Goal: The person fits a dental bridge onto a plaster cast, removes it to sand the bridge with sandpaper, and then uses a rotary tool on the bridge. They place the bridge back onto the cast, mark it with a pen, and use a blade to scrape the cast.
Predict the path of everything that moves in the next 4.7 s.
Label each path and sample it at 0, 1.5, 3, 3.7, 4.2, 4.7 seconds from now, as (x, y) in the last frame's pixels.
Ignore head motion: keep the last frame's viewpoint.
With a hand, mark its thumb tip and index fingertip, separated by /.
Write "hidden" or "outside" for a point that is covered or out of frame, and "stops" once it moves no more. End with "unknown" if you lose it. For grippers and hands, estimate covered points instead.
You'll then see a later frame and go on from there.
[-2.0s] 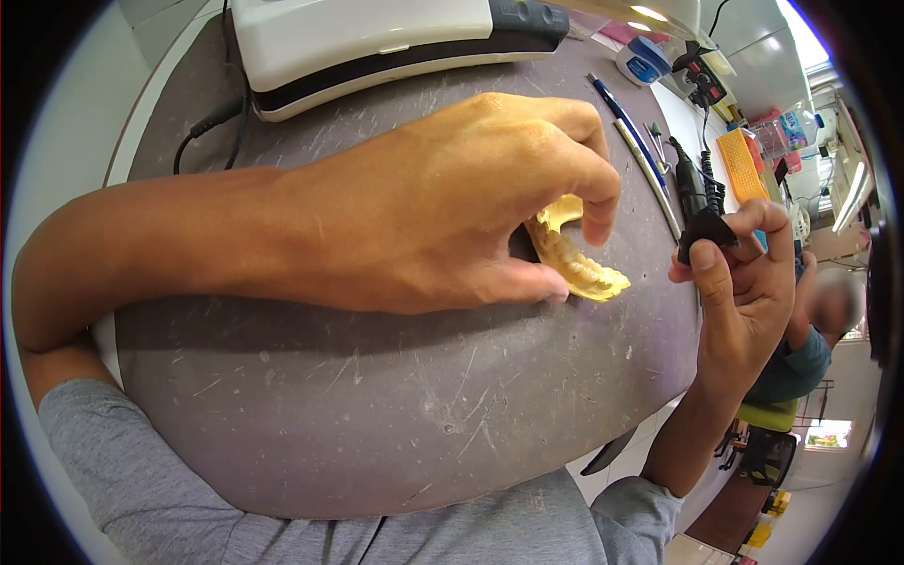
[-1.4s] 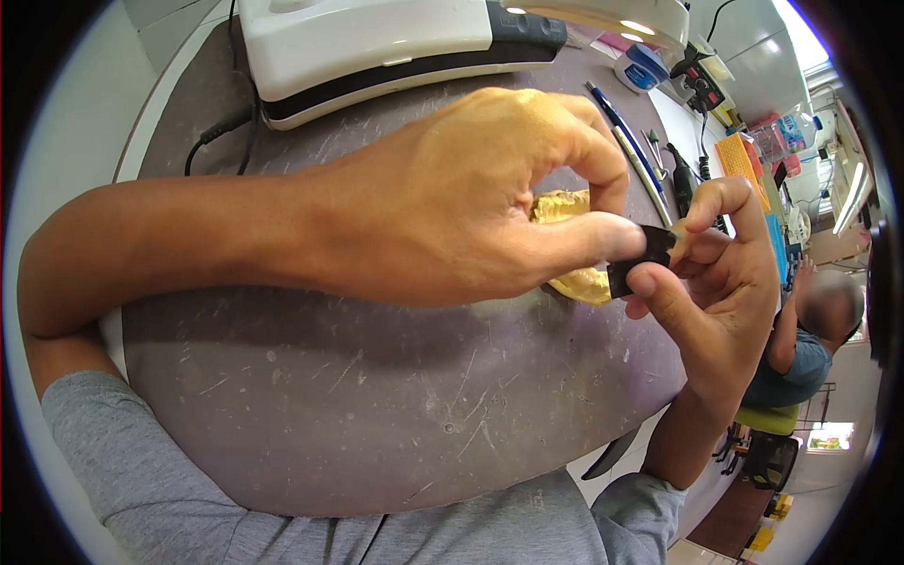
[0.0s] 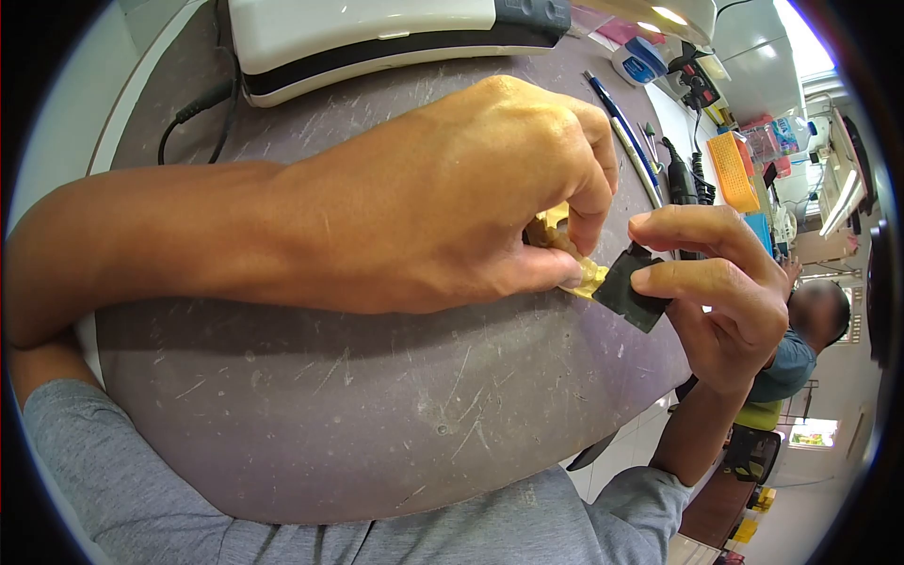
yellow plaster dental cast: (562, 243) (559, 253) (563, 258) (559, 259) (554, 262) (609, 231)
ivory dental bridge: hidden (560, 246) hidden hidden (561, 258) (600, 208)
small dark square of sandpaper: (631, 287) (605, 272) (603, 284) (611, 273) (686, 237) (704, 238)
left hand: (565, 271)/(563, 246) (550, 262)/(560, 237) (564, 267)/(563, 235) (563, 263)/(556, 230) (558, 258)/(577, 213) (558, 223)/(598, 189)
right hand: (661, 286)/(650, 269) (626, 273)/(633, 209) (633, 281)/(618, 257) (625, 272)/(622, 260) (677, 251)/(689, 234) (706, 241)/(709, 222)

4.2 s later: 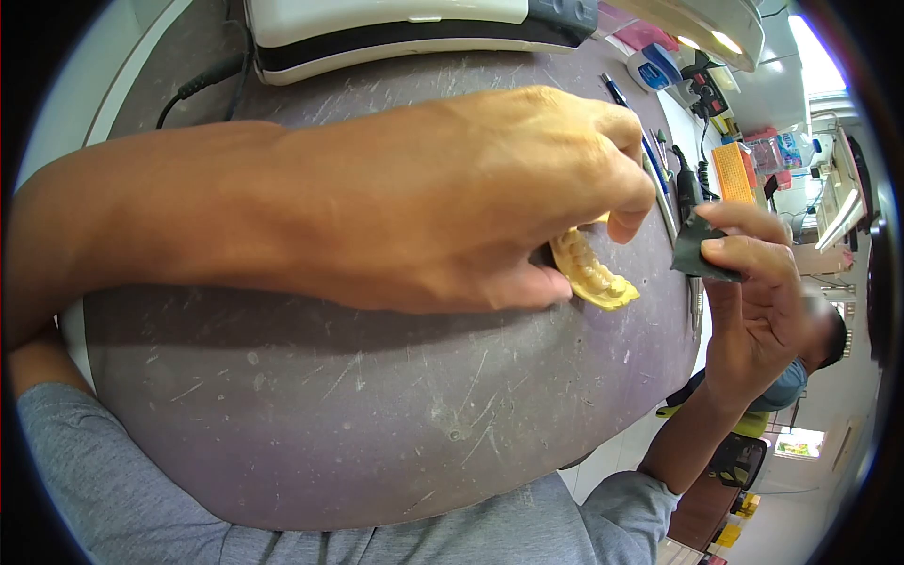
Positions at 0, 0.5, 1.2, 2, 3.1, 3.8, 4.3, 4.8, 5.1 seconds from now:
yellow plaster dental cast: (579, 266) (632, 237) (636, 235) (632, 233) (613, 286) (592, 288) (594, 291) stops
ivory dental bridge: (583, 261) (625, 214) (636, 213) (634, 211) (596, 252) (601, 250) (612, 262) stops
small dark square of sandpaper: (702, 249) (717, 250) (721, 272) (719, 275) (700, 296) (653, 278) (652, 276) (650, 278) hidden
left hand: (581, 262)/(601, 217) (583, 227)/(623, 195) (601, 229)/(623, 190) (600, 226)/(619, 193) (572, 267)/(653, 179) (588, 255)/(584, 227) (589, 267)/(574, 238) (586, 256)/(568, 234) (588, 256)/(569, 234)
right hand: (693, 261)/(705, 245) (720, 253)/(722, 234) (729, 282)/(725, 254) (720, 280)/(719, 257) (696, 293)/(702, 285) (672, 279)/(666, 262) (667, 281)/(663, 264) (663, 281)/(661, 265) unknown

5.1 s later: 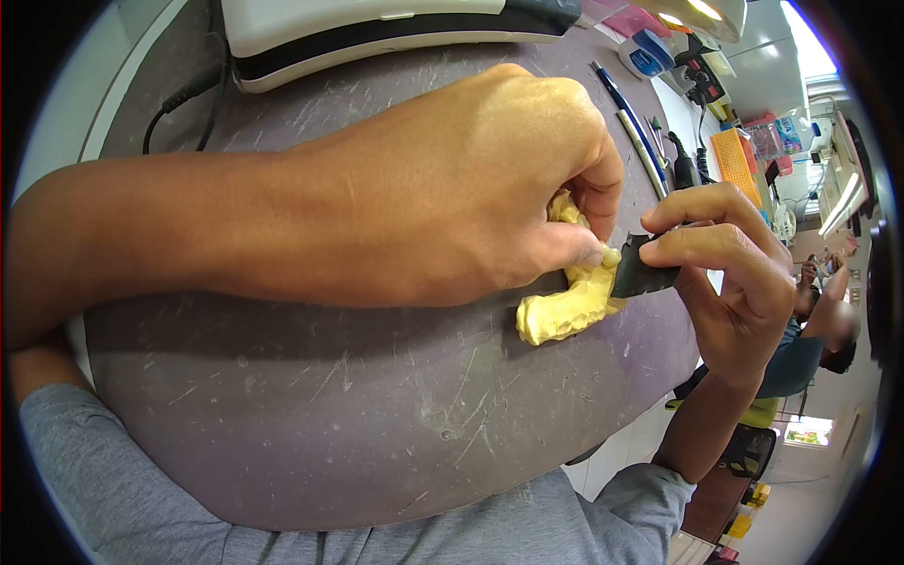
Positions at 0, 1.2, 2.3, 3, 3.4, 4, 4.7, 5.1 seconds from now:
small dark square of sandpaper: hidden (643, 267) (635, 249) (636, 260) stops

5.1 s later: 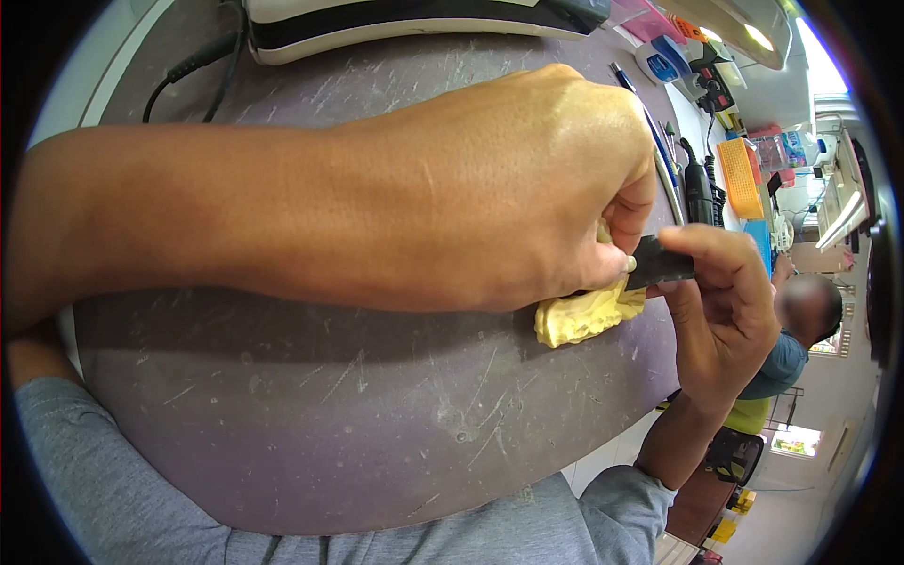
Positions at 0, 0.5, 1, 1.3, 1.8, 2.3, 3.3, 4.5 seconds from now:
yellow plaster dental cast: (599, 301) (596, 302) (597, 302) (610, 291) (612, 274) (614, 280) (618, 281) (608, 284)
ivory dental bridge: (629, 263) (628, 263) (627, 263) (613, 248) (621, 237) stops
small dark square of sandpaper: (658, 263) (660, 264) (663, 265) (678, 214) (636, 209) stops
left hand: (597, 251)/(587, 228) (596, 252)/(581, 232) (595, 251)/(583, 231) (582, 248)/(597, 213) (571, 221)/(588, 190) (583, 213)/(591, 183) (591, 214)/(578, 181) (573, 233)/(576, 207)
right hand: (665, 260)/(667, 244) (675, 261)/(673, 250) (676, 256)/(678, 249) (695, 230)/(684, 215) (665, 256)/(655, 230) (636, 263)/(631, 234) (622, 252)/(634, 238) (609, 254)/(615, 234)

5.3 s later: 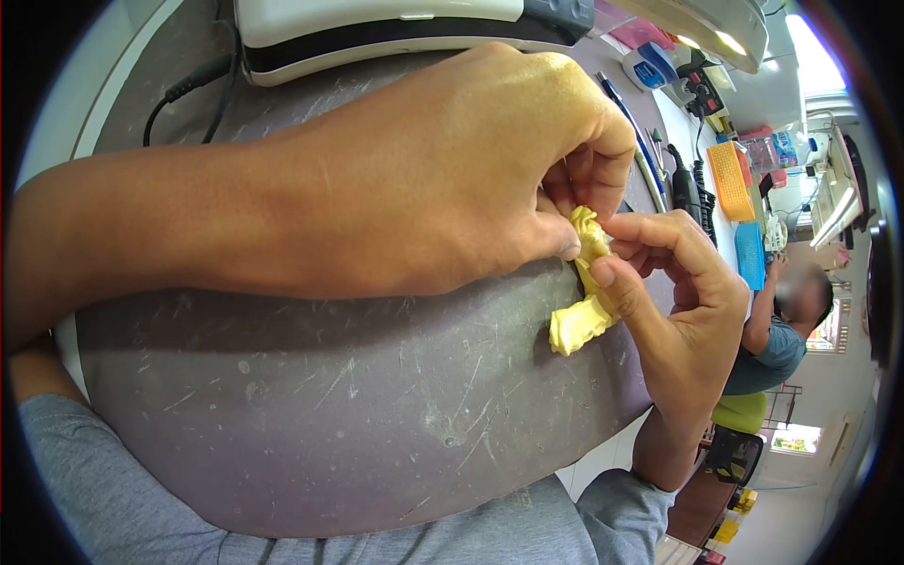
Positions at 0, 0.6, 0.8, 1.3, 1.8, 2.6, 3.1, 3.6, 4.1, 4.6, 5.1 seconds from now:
yellow plaster dental cast: (589, 287) (600, 250) (593, 235) (557, 250) (565, 255) (554, 260) (557, 260) (560, 261) stops
ivory dental bridge: (602, 240) (641, 221) (649, 227) stops
blue pen: (631, 124) (631, 124) (631, 124) (642, 128) (739, 283) (687, 328) (689, 317) stops
left hand: (560, 235)/(569, 211) (560, 196)/(567, 179) (572, 186)/(580, 170) (579, 193)/(601, 178) (569, 202)/(596, 184) (566, 208)/(599, 191) (565, 206)/(603, 193) unknown
right hand: (602, 261)/(610, 231) (643, 236)/(655, 230) (671, 230)/(677, 225) (670, 184)/(670, 163) (680, 249)/(699, 228) (605, 312)/(642, 297) (613, 310)/(649, 291) stops

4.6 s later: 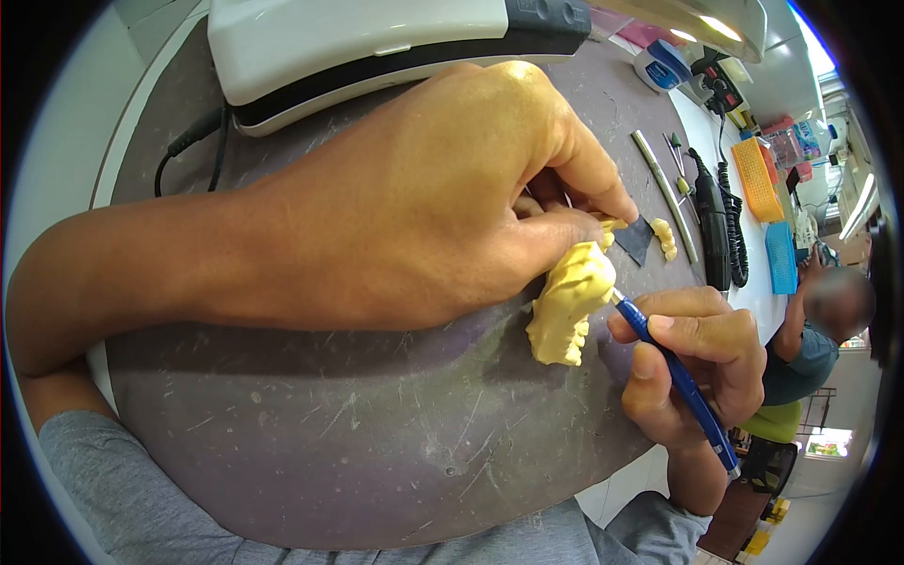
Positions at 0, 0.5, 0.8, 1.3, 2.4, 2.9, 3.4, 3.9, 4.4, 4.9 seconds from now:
yellow plaster dental cast: (573, 292) (574, 293) (567, 292) (561, 289) (601, 279) (613, 198) stops
ivory dental bridge: (665, 239) (665, 239) (665, 239) (665, 239) (665, 237) (701, 252) (675, 278) (663, 308) (692, 305) (665, 378)
blue pen: (678, 371) (681, 369) (677, 387) (680, 372) (659, 175) stops
black rotary tool: (715, 230) (715, 230) (715, 230) (715, 230) (715, 230) (715, 230) (715, 230) (715, 230) (715, 230) (751, 234)
left hand: (573, 233)/(609, 214) (570, 232)/(606, 213) (572, 228)/(611, 213) (581, 231)/(614, 214) (561, 224)/(586, 195) (573, 210)/(609, 120) (593, 258)/(659, 198) (625, 324)/(676, 277) (652, 330)/(717, 295) (646, 409)/(673, 369)
right hand: (625, 337)/(657, 318) (626, 336)/(660, 314) (630, 352)/(660, 321) (632, 352)/(662, 319) (673, 258)/(678, 227) (720, 261)/(690, 227) (723, 271)/(676, 225) (710, 286)/(673, 272) (802, 253)/(778, 260) (733, 266)/(734, 293)

